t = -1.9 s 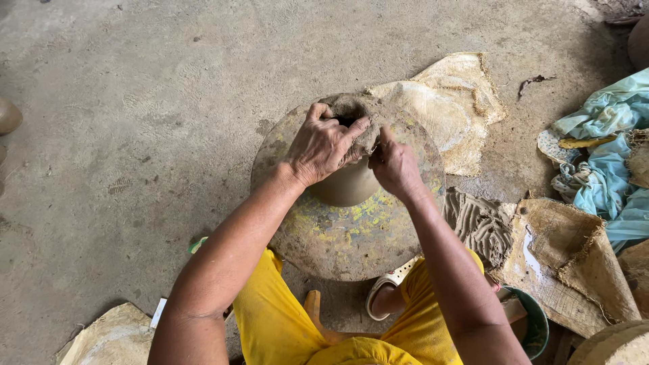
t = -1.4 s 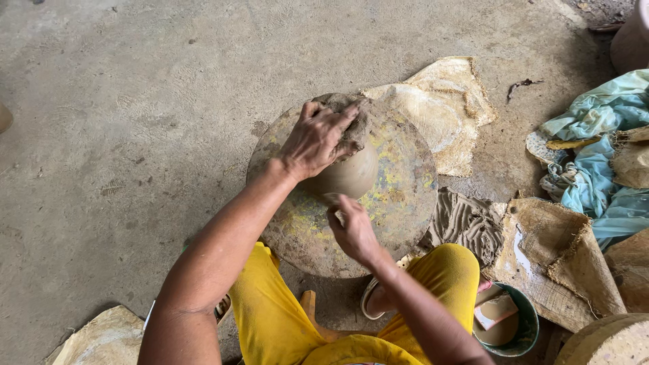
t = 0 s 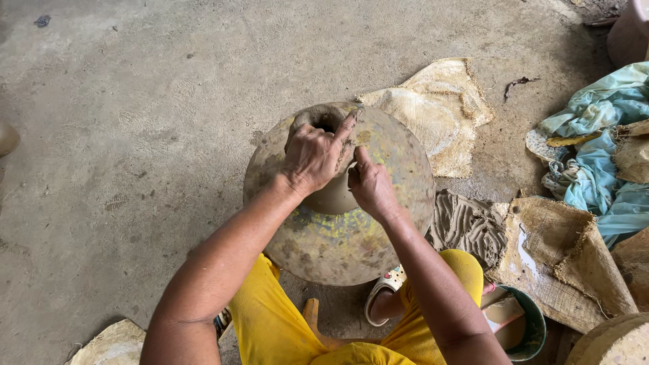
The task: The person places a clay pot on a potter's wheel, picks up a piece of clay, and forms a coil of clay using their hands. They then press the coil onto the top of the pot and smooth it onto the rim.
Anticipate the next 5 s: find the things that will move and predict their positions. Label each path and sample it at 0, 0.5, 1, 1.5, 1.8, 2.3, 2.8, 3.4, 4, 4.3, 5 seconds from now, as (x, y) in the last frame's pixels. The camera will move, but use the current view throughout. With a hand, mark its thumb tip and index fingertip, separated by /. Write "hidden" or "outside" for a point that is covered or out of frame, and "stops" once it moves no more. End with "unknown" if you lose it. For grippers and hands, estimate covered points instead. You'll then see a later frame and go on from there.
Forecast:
wet clay pot: (327, 160) (336, 161) (333, 163) (332, 160) (336, 162) (334, 159) (339, 156) (335, 158) (339, 169) (339, 157) (339, 157)
left hand: (348, 149)/(352, 114) (348, 165)/(344, 118) (334, 155)/(352, 126) (359, 147)/(355, 107) (348, 177)/(350, 124) (351, 157)/(355, 120) (368, 166)/(360, 118) (368, 142)/(365, 104) (359, 128)/(342, 76) (274, 137)/(256, 100) (264, 153)/(260, 132)
right hand: (353, 170)/(356, 162) (337, 218)/(327, 220) (364, 149)/(365, 139) (350, 192)/(350, 187) (358, 207)/(347, 209) (366, 146)/(370, 138) (371, 158)/(376, 135) (360, 167)/(368, 156) (331, 230)/(323, 220) (463, 202)/(471, 191) (466, 187)/(467, 189)

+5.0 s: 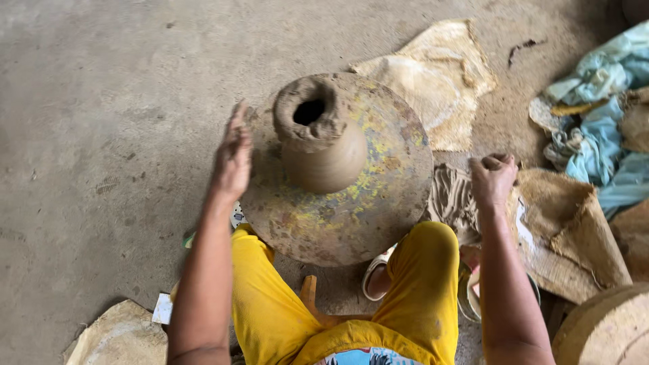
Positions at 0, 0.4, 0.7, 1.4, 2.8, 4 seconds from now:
left hand: (242, 129)/(239, 104) (322, 155)/(260, 99) (337, 154)/(264, 107) (321, 153)/(256, 106) (311, 104)/(308, 88) (307, 95)/(324, 46)
right hand: (469, 161)/(470, 164) (367, 104)/(369, 91) (336, 112)/(326, 99) (325, 94)/(322, 75) (373, 187)/(389, 170) (369, 197)/(373, 183)

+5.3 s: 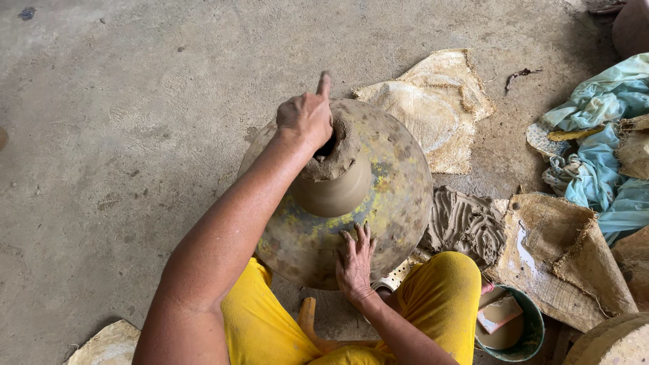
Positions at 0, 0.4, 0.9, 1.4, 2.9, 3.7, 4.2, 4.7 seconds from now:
left hand: (314, 122)/(324, 74) (312, 122)/(328, 81) (316, 126)/(334, 79) (320, 130)/(328, 85) (314, 125)/(311, 80) (316, 123)/(322, 80) (322, 124)/(308, 74) (319, 129)/(308, 76)
right hand: (337, 252)/(344, 231) (363, 226)/(371, 209) (357, 233)/(366, 214) (356, 236)/(367, 216) (378, 211)/(385, 197) (372, 219)/(385, 198) (382, 210)/(395, 194) (369, 222)/(380, 205)

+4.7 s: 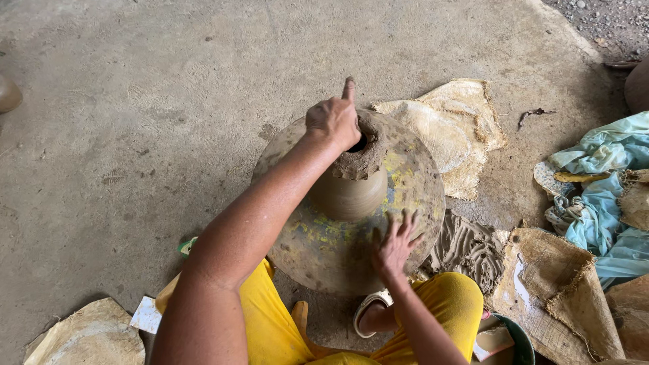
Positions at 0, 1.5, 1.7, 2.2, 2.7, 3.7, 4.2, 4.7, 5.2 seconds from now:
left hand: (344, 129)/(341, 78) (339, 136)/(358, 88) (337, 132)/(342, 83) (342, 131)/(319, 77) (368, 186)/(310, 127) (335, 158)/(317, 132) (360, 191)/(306, 125) (294, 159)/(269, 138) (281, 219)/(249, 219)
right hand: (375, 228)/(387, 213) (394, 219)/(405, 204) (379, 228)/(392, 215) (381, 212)/(391, 196) (367, 118)/(352, 103) (311, 184)/(326, 146) (361, 122)/(360, 114) (395, 137)/(391, 127) (391, 157)/(391, 149)

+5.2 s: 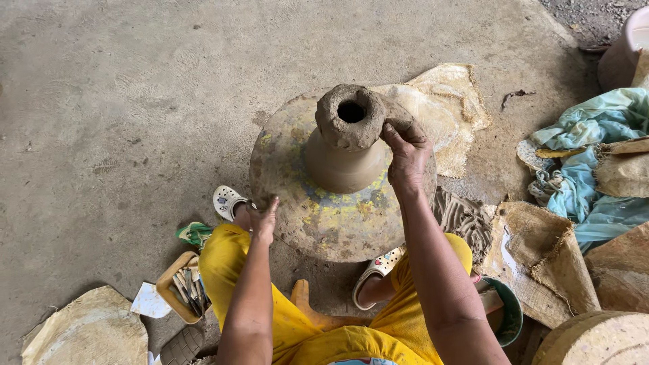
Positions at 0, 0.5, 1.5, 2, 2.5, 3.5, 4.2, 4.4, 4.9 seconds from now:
wet clay pot: (348, 139) (349, 135) (348, 131) (345, 133) (346, 135) (350, 135) (338, 136) (335, 135) (331, 131)
left hand: (280, 199)/(248, 201) (276, 206)/(250, 219) (269, 205)/(253, 216) (367, 275)/(368, 275) (371, 282)/(369, 276) (367, 284)/(364, 275) (275, 204)/(247, 203) (290, 217)/(261, 226) (299, 223)/(270, 230)
right hand: (389, 127)/(389, 120) (391, 123)/(390, 117) (387, 122)/(389, 117) (382, 125)/(385, 118) (382, 128)/(384, 121) (391, 158)/(392, 152) (363, 110)/(361, 97) (333, 93)/(326, 86) (338, 106)/(335, 115)

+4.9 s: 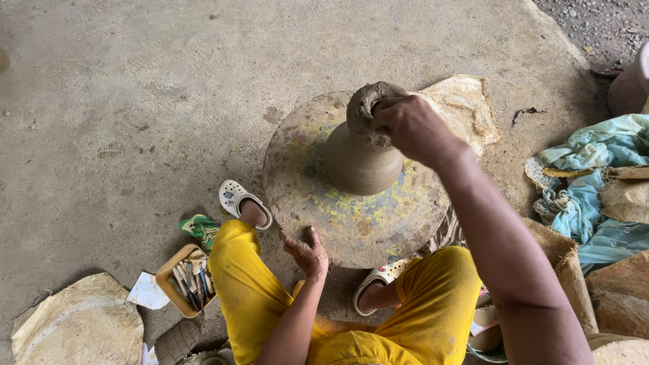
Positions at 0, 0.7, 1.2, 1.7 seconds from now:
wet clay pot: (366, 141) (371, 144) (374, 145) (379, 144)
right hand: (377, 116)/(373, 125) (380, 88)/(373, 88) (384, 104)/(378, 108) (355, 130)/(359, 123)

